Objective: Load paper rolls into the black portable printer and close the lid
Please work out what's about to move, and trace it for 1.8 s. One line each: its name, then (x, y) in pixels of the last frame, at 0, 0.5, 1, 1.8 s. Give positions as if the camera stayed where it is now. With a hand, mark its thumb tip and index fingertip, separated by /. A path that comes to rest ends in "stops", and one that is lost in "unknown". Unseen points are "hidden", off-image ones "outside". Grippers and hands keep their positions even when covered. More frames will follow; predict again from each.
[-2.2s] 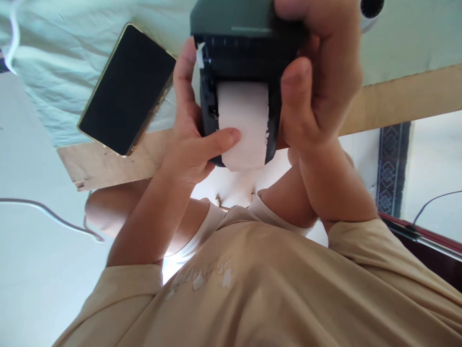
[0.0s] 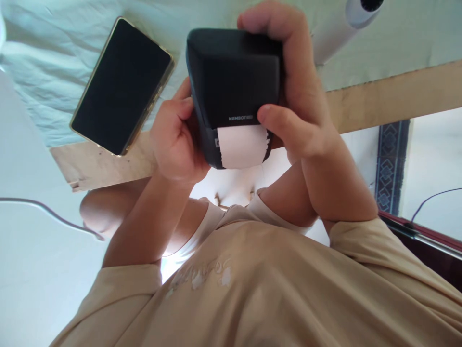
black portable printer: (235, 96) (236, 94) (239, 85) (251, 93)
white paper roll with narrow core: (243, 145) (239, 142) (243, 99) (249, 110)
left hand: (195, 101)/(214, 79) (191, 88)/(219, 89) (217, 83)/(233, 61) (231, 97)/(245, 79)
right hand: (273, 109)/(243, 22) (273, 111)/outside (270, 60)/(262, 45) (257, 117)/(248, 92)

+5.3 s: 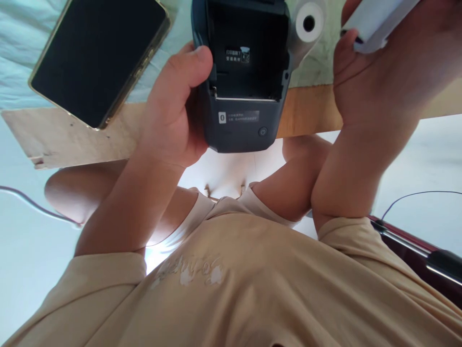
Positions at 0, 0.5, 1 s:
white paper roll with wide black core: (383, 19) (332, 33) (264, 53)
left hand: (202, 46)/(233, 57) (217, 57)/(230, 52) (220, 69)/(232, 48)

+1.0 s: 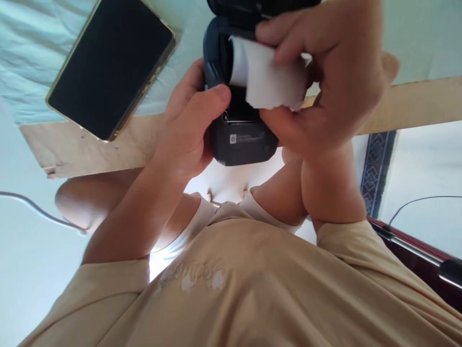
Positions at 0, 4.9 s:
black portable printer: (240, 92) (239, 102)
white paper roll with wide black core: (266, 69) (250, 122)
left hand: (225, 86)/(235, 68) (193, 81)/(205, 95)
right hand: (272, 94)/(264, 65) (279, 132)/outside

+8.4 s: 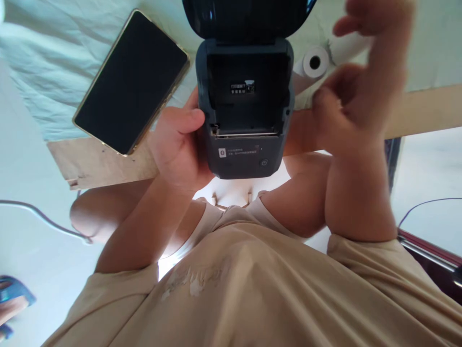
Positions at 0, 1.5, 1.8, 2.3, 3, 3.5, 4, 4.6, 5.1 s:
black portable printer: (245, 96) (246, 97) (246, 99) (251, 101) (252, 107) (253, 101) (249, 99) (243, 97) (243, 98)
white paper roll with narrow core: (310, 69) (327, 71) (319, 74) (374, 65) (268, 92) (261, 113) (252, 114) stops
left hand: (199, 109)/(224, 74) (198, 111)/(230, 81) (201, 110)/(230, 84) (221, 108)/(233, 89) (234, 119)/(237, 92) (228, 114)/(237, 91) (256, 135)/(232, 87) (245, 134)/(222, 81) (244, 140)/(217, 75)
right hand: (330, 97)/(342, 3) (325, 70)/(328, 34) (321, 73)/(316, 47) (336, 86)/(351, 12) (285, 112)/(267, 101) (277, 135)/(269, 131) (263, 162)/(256, 142) (265, 157)/(257, 94) (266, 162)/(276, 68)

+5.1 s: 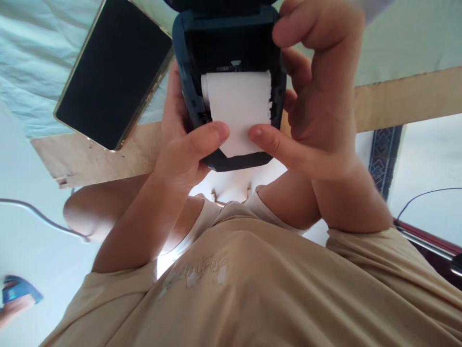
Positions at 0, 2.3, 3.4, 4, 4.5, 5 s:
black portable printer: (230, 82) (242, 97) (245, 97) (245, 98) (249, 94) (258, 107)
white paper roll with narrow core: (237, 101) (248, 152) (251, 149) (244, 147) (253, 133) (263, 118)
left hand: (232, 129)/(202, 59) (231, 133)/(220, 59) (195, 83)/(222, 60) (198, 97)/(212, 69) unknown
right hand: (257, 153)/(264, 44) (266, 125)/(256, 41) (266, 119)/(250, 41) (259, 154)/(261, 29) (289, 127)/(282, 60) (292, 94)/(269, 88)

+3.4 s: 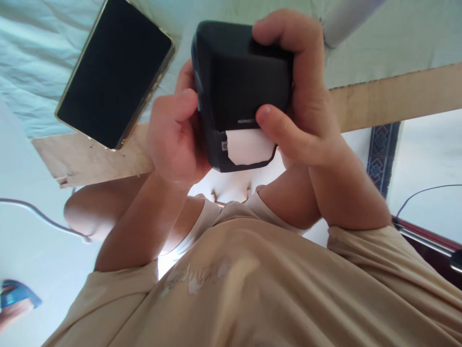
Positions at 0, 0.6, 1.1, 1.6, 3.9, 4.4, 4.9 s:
black portable printer: (243, 94) (244, 96) (247, 91) (256, 104) hidden (225, 83) hidden
white paper roll with narrow core: (250, 147) (243, 145) (251, 132) (261, 116) (321, 48) (289, 46) (290, 49)
white paper roll with wide black core: (350, 19) (350, 19) (350, 19) (350, 19) (350, 19) (350, 19) (353, 8)
left hand: (195, 82)/(221, 59) (198, 96)/(211, 69) unknown
right hand: (264, 115)/(247, 39) (258, 150)/(258, 28) (286, 122)/(279, 58) (289, 90)/(267, 86) (291, 41)/(303, 48) (276, 68)/(276, 6) (357, 17)/outside

